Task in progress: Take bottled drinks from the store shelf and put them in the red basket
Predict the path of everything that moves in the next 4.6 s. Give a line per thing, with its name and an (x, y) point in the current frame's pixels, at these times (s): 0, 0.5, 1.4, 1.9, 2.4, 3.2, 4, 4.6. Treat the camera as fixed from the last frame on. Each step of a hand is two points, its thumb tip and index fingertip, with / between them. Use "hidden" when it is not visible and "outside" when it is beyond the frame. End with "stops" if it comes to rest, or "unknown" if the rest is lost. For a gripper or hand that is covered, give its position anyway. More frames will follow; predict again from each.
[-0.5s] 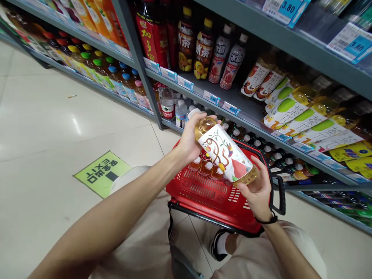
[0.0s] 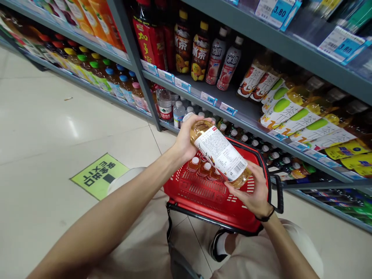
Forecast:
tea bottle with white and red fruit label: (220, 152) (216, 153) (215, 151) (217, 150) (215, 152) (216, 153) (216, 153) (211, 157)
left hand: (204, 116)/(209, 120) (205, 118)/(208, 122) (205, 115)/(209, 118) (206, 114)/(210, 118) (205, 115)/(209, 117) (206, 118)/(207, 121) (207, 120)/(207, 124) (209, 122)/(211, 125)
right hand: (228, 184)/(248, 165) (223, 185)/(244, 162) (225, 185)/(237, 161) (236, 179)/(235, 162) (243, 169)/(228, 162) (247, 164)/(221, 173) (221, 182)/(234, 165) (222, 187)/(223, 175)

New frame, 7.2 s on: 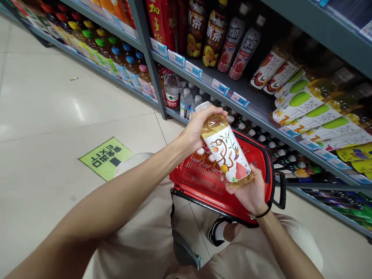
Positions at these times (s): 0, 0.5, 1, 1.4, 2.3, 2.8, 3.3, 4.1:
tea bottle with white and red fruit label: (224, 148) (226, 146) (228, 147) (225, 148) (223, 154) (217, 160) hidden hidden
left hand: (223, 109)/(222, 112) (219, 107)/(218, 110) (222, 110)/(222, 113) (223, 110)/(223, 113) (239, 138)/(235, 136) (229, 160)/(225, 157) unknown
right hand: (249, 163)/(228, 164) (229, 180)/(249, 155) (232, 179)/(245, 159) (243, 175)/(233, 161) (230, 164)/(224, 169) (239, 177)/(238, 180) (254, 186)/(247, 186) (254, 191)/(251, 193)

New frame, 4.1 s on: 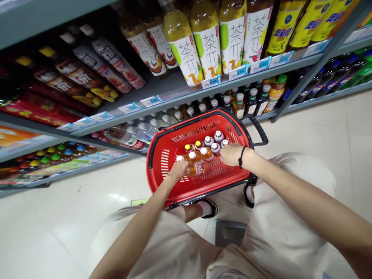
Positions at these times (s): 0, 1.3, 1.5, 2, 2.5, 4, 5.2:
yellow tea bottle with white and green label: (184, 49) (184, 49) (184, 49) (184, 49) (179, 50) (182, 144) (197, 156)
left hand: (187, 170)/(186, 166) (200, 170)/(199, 167) (211, 182)/(211, 180) (215, 186)/(221, 181) (213, 183)/(218, 177) (149, 135)/(147, 125) (177, 146)/(173, 137)
right hand: (222, 156)/(226, 157) (209, 159)/(213, 159) (194, 146)/(195, 148) (165, 28)/outside (158, 43)/(164, 2) (176, 152)/(174, 161) (195, 159)/(191, 170)

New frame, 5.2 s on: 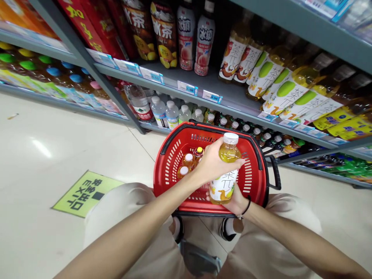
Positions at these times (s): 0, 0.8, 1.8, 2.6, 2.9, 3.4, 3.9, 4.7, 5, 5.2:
yellow tea bottle with white and green label: (225, 172) (223, 169) (209, 152) (214, 153) (212, 155) (207, 161) (212, 159) (214, 158) (210, 162) (210, 162)
left hand: (244, 163)/(234, 150) (237, 152)/(228, 146) (204, 120)/(204, 123) (204, 122)/(206, 126) (200, 121)/(204, 123) (203, 123)/(209, 126) (210, 124)/(217, 127) (210, 126)/(215, 129) (211, 123)/(218, 126) (216, 127)/(224, 129)
right hand: (223, 174)/(215, 183) (223, 174)/(212, 183) (233, 166)/(222, 162) (226, 181)/(241, 159) (224, 183)/(241, 160) (228, 182)/(218, 170) (223, 186)/(228, 165) (221, 186)/(231, 164) (225, 187)/(225, 168) (228, 187)/(221, 170)

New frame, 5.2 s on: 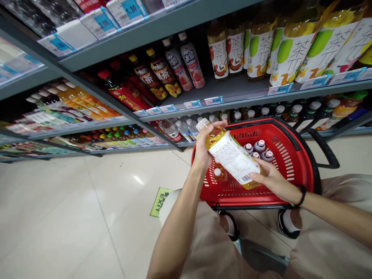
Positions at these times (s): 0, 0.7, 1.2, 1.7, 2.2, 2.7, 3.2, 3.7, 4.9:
yellow tea bottle with white and green label: (231, 157) (233, 162) (234, 163) (234, 163) (233, 162) (233, 162) (238, 161) (231, 156) (244, 163)
left hand: (214, 126)/(224, 124) (222, 131)/(228, 133) (223, 132)/(229, 135) (223, 132)/(229, 135) (221, 133)/(227, 134) (219, 132)/(225, 132) (219, 130)/(227, 128) (217, 127)/(220, 131) (220, 136)/(226, 136)
right hand: (248, 175)/(243, 161) (244, 170)/(234, 172) (244, 170)/(235, 174) (245, 170)/(235, 172) (244, 171)/(234, 169) (245, 171)/(236, 168) (251, 162)/(235, 171) (238, 177)/(235, 164) (248, 157)/(235, 170)

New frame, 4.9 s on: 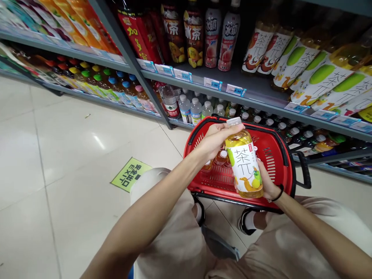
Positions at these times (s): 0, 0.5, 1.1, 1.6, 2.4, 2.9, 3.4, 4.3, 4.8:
yellow tea bottle with white and green label: (244, 160) (248, 173) (219, 169) stops
yellow tea bottle with white and green label: (321, 80) (321, 80) (321, 80) (321, 80) (321, 80) (319, 79) (327, 73) (266, 148) (250, 150)
left hand: (246, 125)/(245, 129) (262, 166)/(249, 157) (223, 173)/(223, 162) (222, 170)/(220, 162) (206, 123)/(199, 122) (206, 119)/(199, 123) (205, 120)/(198, 123) (278, 168)/(269, 139) (275, 143)/(256, 127)
right hand: (251, 156)/(233, 165) (249, 166)/(240, 168) (253, 190)/(255, 189) (255, 191)/(255, 188) (302, 143)/(304, 134) (331, 62)/outside (320, 71)/(357, 48) (290, 133)/(271, 132) (256, 147)/(240, 152)

